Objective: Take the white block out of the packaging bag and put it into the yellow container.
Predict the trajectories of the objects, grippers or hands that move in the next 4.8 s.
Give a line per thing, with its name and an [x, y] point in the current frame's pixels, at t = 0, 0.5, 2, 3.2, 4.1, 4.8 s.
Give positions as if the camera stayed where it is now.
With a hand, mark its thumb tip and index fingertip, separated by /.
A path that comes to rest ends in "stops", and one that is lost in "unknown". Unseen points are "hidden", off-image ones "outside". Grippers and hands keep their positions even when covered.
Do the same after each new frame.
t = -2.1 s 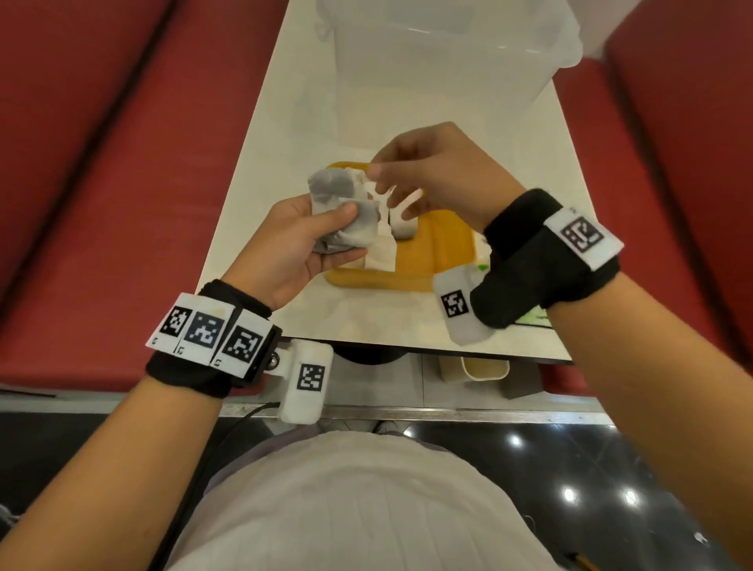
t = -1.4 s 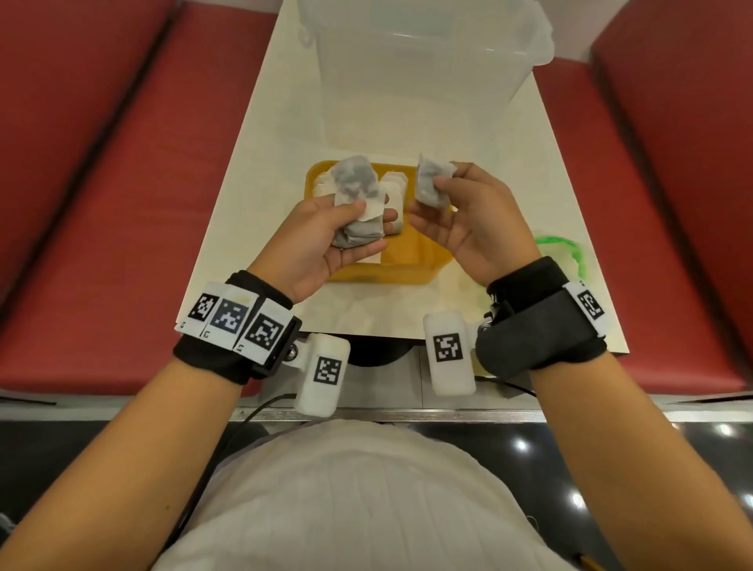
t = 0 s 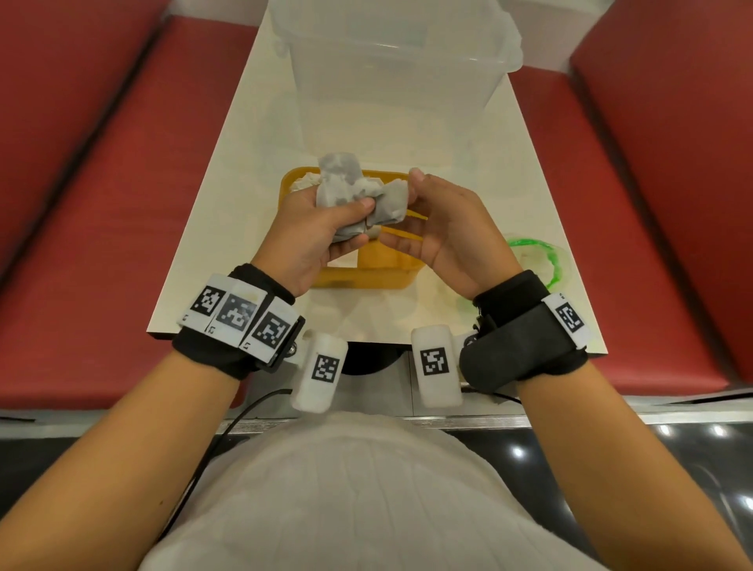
white sachet stack: [341, 194] [345, 200] [330, 210] [335, 219] [337, 188] [318, 193]
white sachet: [389, 201] [396, 212] [378, 225] [348, 193] [369, 208] [359, 213]
left hand: [373, 196]/[370, 187] [376, 206]/[375, 195] [365, 217]/[362, 204] [342, 182]/[361, 199] [378, 192]/[359, 187] [344, 192]/[346, 193]
right hand: [405, 180]/[402, 195] [388, 218]/[386, 203] [418, 226]/[406, 218] [360, 207]/[354, 207] [368, 192]/[379, 187] [362, 192]/[364, 189]

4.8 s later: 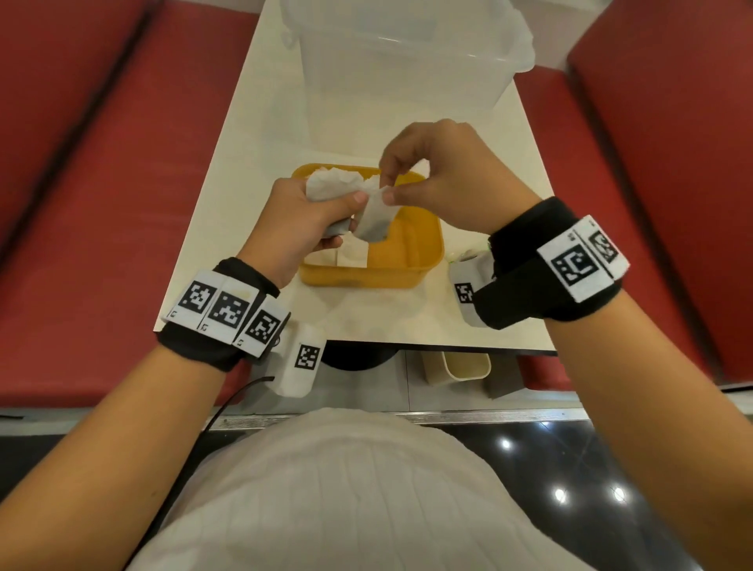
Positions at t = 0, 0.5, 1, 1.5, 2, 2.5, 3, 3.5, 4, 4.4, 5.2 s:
white sachet stack: [333, 192] [273, 200] [246, 215] [246, 210] [267, 225] [270, 227] [249, 215] [339, 207] [343, 211] [340, 205] [285, 215]
white sachet: [376, 214] [392, 211] [380, 229] [374, 224] [373, 214] [371, 203] [371, 220] hidden hidden hidden hidden
white sachet: hidden hidden hidden hidden hidden hidden hidden hidden [399, 205] [378, 238] [385, 242]
left hand: [361, 192]/[360, 193] [305, 191]/[310, 195] [275, 208]/[282, 208] [274, 202]/[281, 202] [301, 228]/[288, 213] [304, 243]/[285, 217] [275, 214]/[275, 206] [353, 214]/[366, 199] [350, 204]/[374, 203] [364, 206]/[371, 201] [302, 198]/[320, 206]
right hand: [381, 193]/[383, 190] [394, 188]/[384, 181] [373, 219]/[378, 201] [377, 194]/[367, 194] [372, 234]/[375, 243] [376, 239]/[377, 242] [374, 209]/[363, 210] [351, 187]/[348, 174] [405, 190]/[402, 177] [382, 209]/[380, 207] [380, 221]/[375, 216]

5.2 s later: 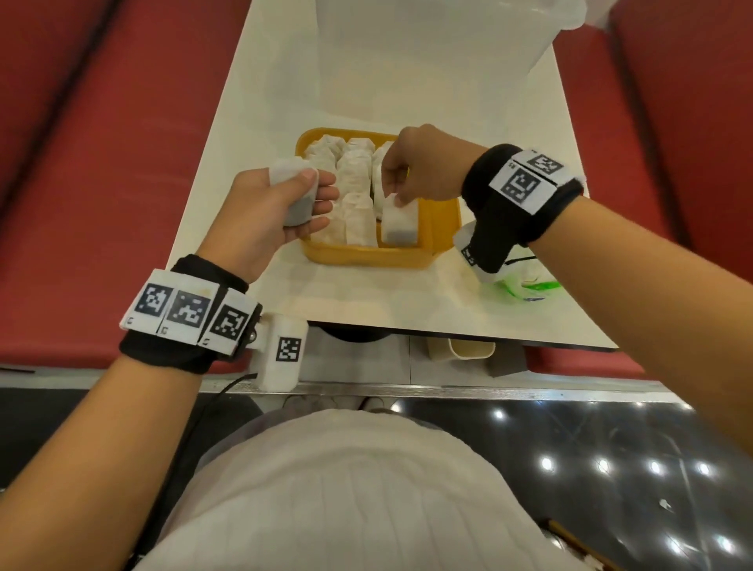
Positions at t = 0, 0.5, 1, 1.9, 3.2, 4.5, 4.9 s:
white sachet stack: [293, 188] [300, 185] [344, 178] [351, 183] [394, 223] [398, 213] [398, 213]
white sachet: [400, 221] [391, 204] [398, 196] stops
clear and green packaging bag: [529, 280] [529, 280] [529, 280] [529, 280] [529, 280] [571, 253] [552, 276]
left hand: [313, 170]/[331, 179] [314, 187]/[330, 170] [358, 175]/[368, 163] [364, 198]/[380, 180] [326, 220]/[299, 167] [516, 301]/[543, 274] [494, 306]/[508, 298]
right hand: [395, 198]/[391, 192] [397, 180]/[399, 174] [346, 152]/[350, 146] [363, 154]/[360, 141] [390, 209]/[390, 195] [537, 274]/[518, 250] [568, 273]/[548, 253]

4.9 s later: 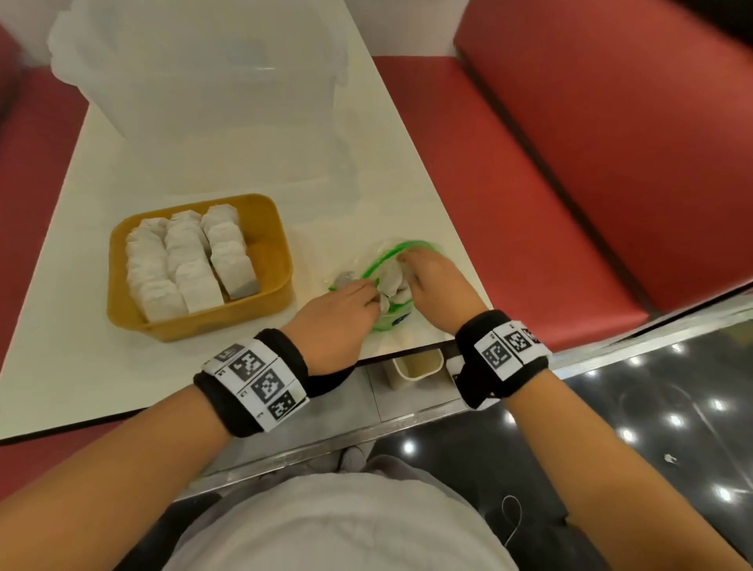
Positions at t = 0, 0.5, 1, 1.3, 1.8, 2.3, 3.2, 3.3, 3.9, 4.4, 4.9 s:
clear and green packaging bag: [391, 285] [392, 282] [393, 296] [391, 302] [385, 285] stops
bunch of white sachets: hidden hidden hidden [385, 306] [399, 258] [377, 246] [343, 252] [346, 254] [320, 252] [330, 279] [324, 267]
left hand: [352, 329]/[371, 316] [382, 289]/[374, 297] [358, 324]/[372, 275] [364, 323]/[369, 272] [403, 251]/[401, 243] [355, 229]/[366, 228] [334, 216]/[332, 229] [339, 214]/[335, 230] [331, 233]/[338, 222] [340, 251]/[363, 264] [338, 235]/[355, 243]
right hand: [417, 276]/[399, 263] [413, 287]/[389, 261] [390, 302]/[379, 280] [392, 282]/[389, 283] [409, 254]/[398, 253] [441, 248]/[439, 241] [401, 239]/[377, 239] [383, 241]/[364, 237] [369, 223]/[368, 229] [372, 280]/[380, 285] [402, 235]/[391, 220]

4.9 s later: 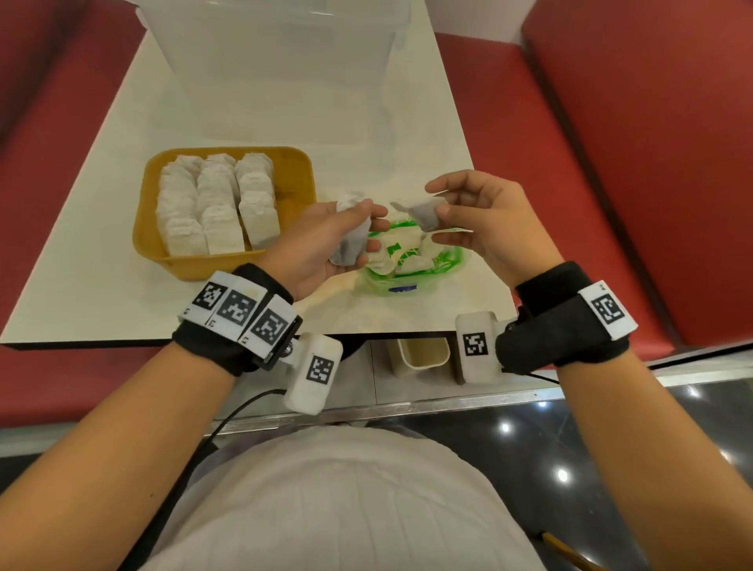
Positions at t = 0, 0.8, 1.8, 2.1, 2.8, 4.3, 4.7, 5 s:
bunch of white sachets: [351, 231] [350, 206] [338, 231] [333, 218] [345, 222] [117, 180] [121, 188] [123, 189]
white sachet: hidden hidden hidden hidden hidden [267, 158] [277, 181] [277, 177]
left hand: [371, 199]/[386, 211] [387, 218]/[383, 212] [320, 176]/[368, 201] [347, 211]/[366, 203] [341, 174]/[382, 202] [120, 161]/[158, 168] [122, 169]/[159, 175] [125, 171]/[161, 176]
right hand: [437, 211]/[428, 193] [403, 213]/[412, 187] [348, 213]/[347, 200] [381, 200]/[382, 193] [364, 205]/[362, 204] [273, 140]/[269, 129] [280, 167]/[285, 157] [281, 160]/[287, 154]

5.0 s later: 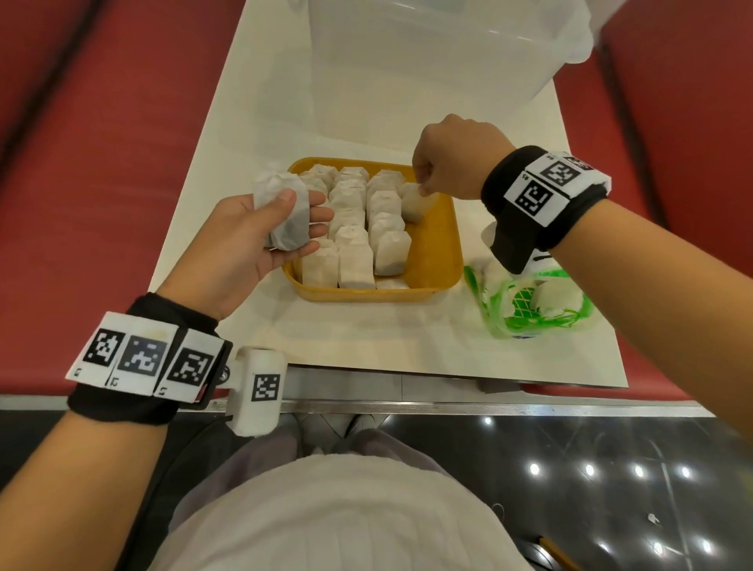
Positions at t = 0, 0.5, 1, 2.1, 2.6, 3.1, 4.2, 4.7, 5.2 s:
white sachet stack: [392, 284] [392, 284] [392, 284] [392, 284] [392, 284] [392, 284] [416, 253] [403, 268] [396, 262]
white sachet: [416, 202] [414, 204] [418, 202] [423, 209] [410, 190] stops
right hand: [418, 182]/[423, 175] [428, 172]/[429, 173] [431, 170]/[422, 171] [418, 188]/[424, 177] [428, 163]/[425, 167] [400, 249]/[400, 253] [409, 253]/[399, 255] [406, 247]/[405, 248] [390, 260]/[399, 233]

